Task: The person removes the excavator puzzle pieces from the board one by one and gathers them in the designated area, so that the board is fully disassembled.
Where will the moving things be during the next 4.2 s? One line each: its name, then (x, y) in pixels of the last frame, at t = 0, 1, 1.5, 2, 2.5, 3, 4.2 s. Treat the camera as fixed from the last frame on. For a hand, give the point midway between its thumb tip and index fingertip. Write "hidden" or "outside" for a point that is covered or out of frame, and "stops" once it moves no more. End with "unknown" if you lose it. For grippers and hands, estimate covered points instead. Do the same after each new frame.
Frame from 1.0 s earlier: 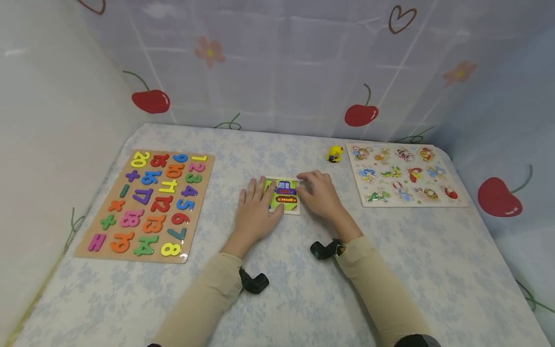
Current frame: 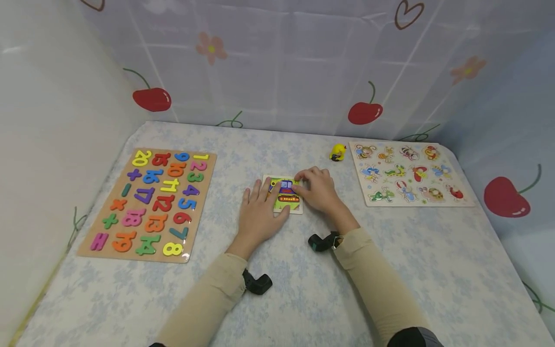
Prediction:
green jigsaw piece with red track end: (295, 203) (295, 203) (295, 203) (295, 203) (295, 203) (294, 204) (306, 191)
right hand: (296, 183) (294, 183) (293, 184) (296, 184) (297, 186) (296, 197) (308, 187)

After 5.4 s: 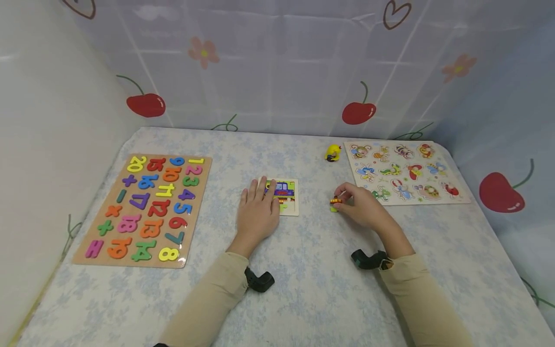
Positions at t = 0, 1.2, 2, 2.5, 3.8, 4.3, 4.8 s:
green jigsaw piece with track section: (279, 205) (279, 205) (279, 205) (277, 204) (276, 205) (276, 202) (307, 199)
right hand: (337, 201) (332, 200) (290, 202) (281, 203) (278, 206) (280, 203) (312, 198)

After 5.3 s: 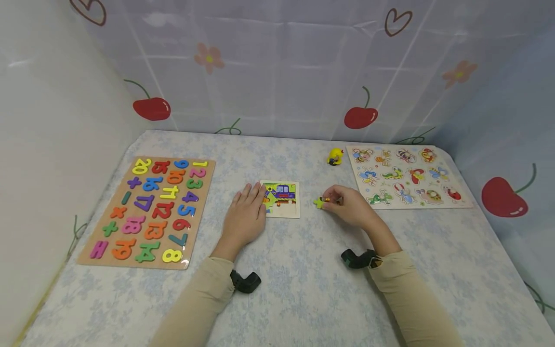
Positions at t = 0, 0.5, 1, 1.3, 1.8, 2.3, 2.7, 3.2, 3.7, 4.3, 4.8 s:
green jigsaw piece with orange bucket: (268, 205) (268, 205) (268, 205) (268, 205) (268, 205) (268, 205) (268, 205) (268, 205) (268, 205) (268, 205) (254, 201)
right hand: (325, 202) (325, 203) (331, 188) (318, 193) (302, 206) (299, 208) (294, 206) (292, 205) (291, 201) (271, 198) (260, 201)

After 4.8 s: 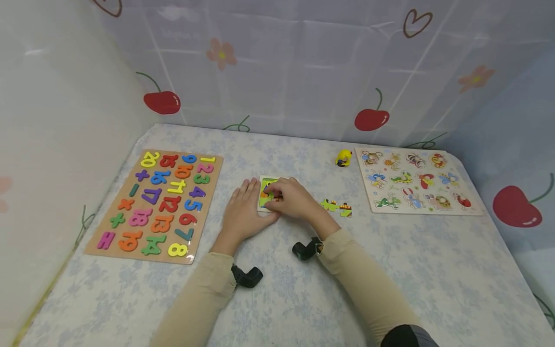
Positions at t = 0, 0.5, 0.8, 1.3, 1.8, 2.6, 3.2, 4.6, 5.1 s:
green jigsaw piece with orange bucket: (265, 200) (266, 199) (268, 196) (306, 195) (311, 202) stops
green jigsaw piece with purple cab corner: (297, 187) (297, 187) (297, 187) (297, 187) (297, 187) (297, 187) (293, 189) (290, 188) (330, 176)
right hand: (267, 199) (267, 201) (271, 196) (309, 192) (314, 200) (303, 194) (296, 190) (294, 187) (333, 176)

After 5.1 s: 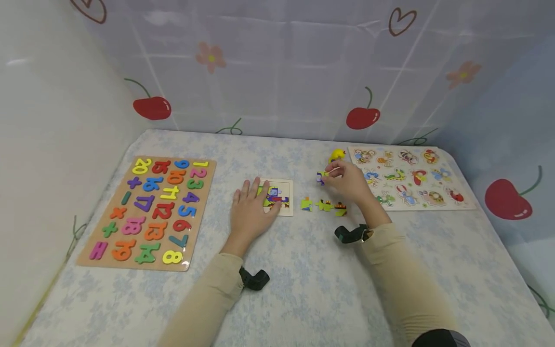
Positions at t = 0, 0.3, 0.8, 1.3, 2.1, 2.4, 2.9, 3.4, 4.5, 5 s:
green jigsaw piece with purple cab corner: (323, 176) (338, 177) stops
green jigsaw piece with blue cab window: (273, 193) (273, 193) (273, 193) (273, 193) (273, 193) (272, 192) (272, 192) (280, 183) (323, 174) (323, 175)
right hand: (326, 176) (342, 175) (345, 173) (342, 171) (287, 186) (277, 190) (277, 191) (285, 183) (328, 178) (327, 178)

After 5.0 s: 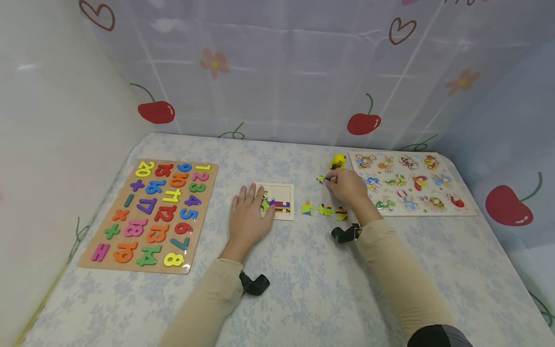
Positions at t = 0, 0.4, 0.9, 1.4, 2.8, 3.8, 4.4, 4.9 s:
green jigsaw piece with excavator arm: (265, 197) (265, 197) (265, 197) (265, 197) (265, 188) (308, 176) stops
right hand: (328, 182) (318, 180) (287, 187) (272, 192) (269, 185) (310, 176) (294, 194) (288, 207)

